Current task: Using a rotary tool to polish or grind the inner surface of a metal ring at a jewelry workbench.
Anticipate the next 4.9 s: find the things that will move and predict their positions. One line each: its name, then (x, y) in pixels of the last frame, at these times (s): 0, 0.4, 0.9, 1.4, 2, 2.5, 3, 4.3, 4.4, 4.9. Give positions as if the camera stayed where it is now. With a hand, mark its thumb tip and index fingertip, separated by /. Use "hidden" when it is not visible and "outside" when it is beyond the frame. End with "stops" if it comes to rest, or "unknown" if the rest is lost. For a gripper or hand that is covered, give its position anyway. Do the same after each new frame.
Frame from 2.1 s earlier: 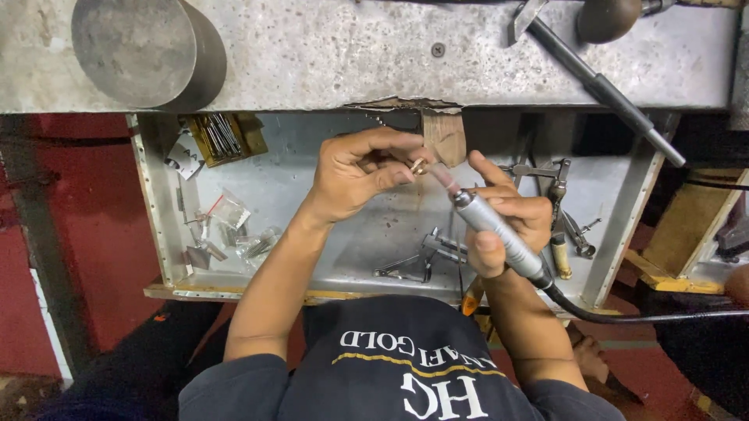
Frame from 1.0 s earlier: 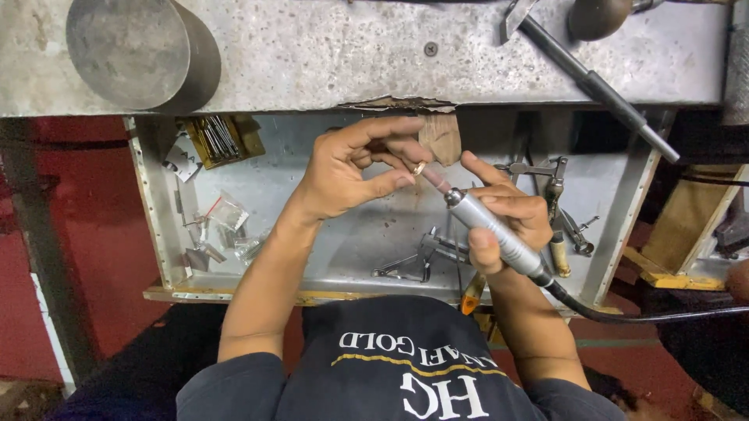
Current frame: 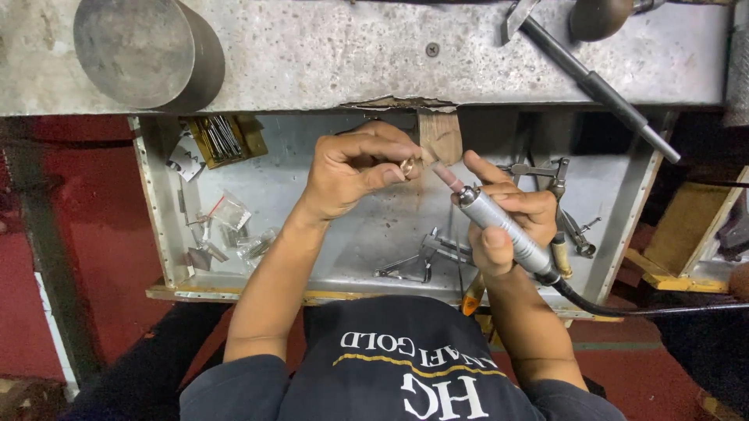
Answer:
silver rotary tool handpiece: (503, 230) (493, 230) (488, 231) (495, 229) (502, 220) (498, 219) stops
right hand: (491, 230)/(501, 200) (480, 230)/(497, 199) (475, 231)/(488, 202) (482, 227)/(497, 199) (495, 222)/(499, 191) (489, 220)/(495, 191) (491, 223)/(499, 194) (485, 218)/(497, 187) stops

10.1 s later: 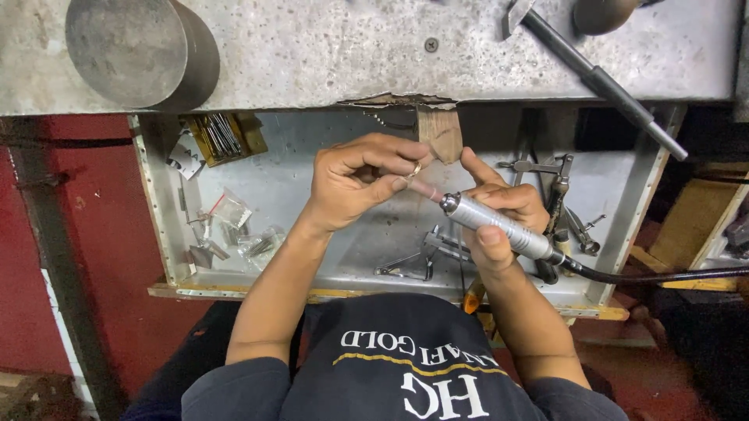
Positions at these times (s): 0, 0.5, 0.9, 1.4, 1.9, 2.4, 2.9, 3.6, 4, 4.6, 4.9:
small gold ring: (414, 172) (399, 169) (407, 166) (410, 167) stops
silver rotary tool handpiece: (497, 227) (507, 216) (507, 212) (499, 214) (495, 220) stops
left hand: (403, 180)/(407, 169) (393, 163)/(400, 152) (401, 176)/(400, 147) (402, 177)/(404, 164) (402, 178)/(404, 165) (403, 177)/(403, 165) (403, 174)/(404, 165) stops
right hand: (488, 225)/(490, 201) (498, 217)/(504, 188) (499, 213)/(503, 183) (491, 218)/(494, 189) (488, 221)/(493, 193) stops

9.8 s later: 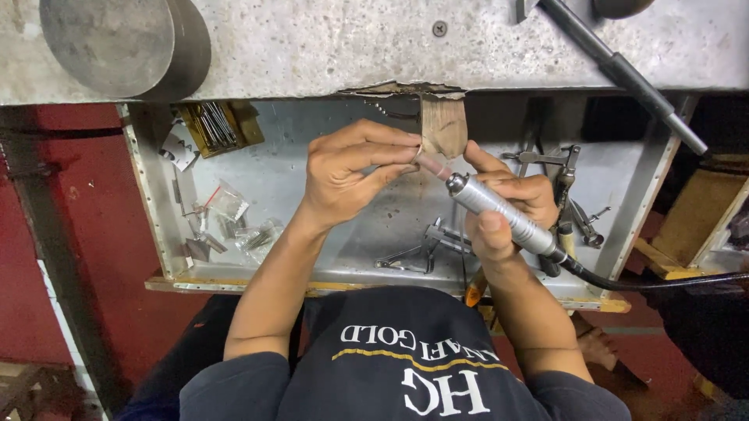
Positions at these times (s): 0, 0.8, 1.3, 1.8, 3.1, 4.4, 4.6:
silver rotary tool handpiece: (501, 214) (504, 216) (489, 227) (486, 229) (489, 227) (483, 232) (483, 231)
left hand: (408, 164)/(414, 152) (403, 149)/(393, 122) (411, 161)/(397, 157) (413, 161)/(398, 161) stops
right hand: (494, 215)/(503, 186) (492, 217)/(505, 182) (468, 224)/(475, 196) (466, 228)/(491, 197) (470, 224)/(490, 197) (465, 234)/(490, 198) (465, 231)/(489, 197)

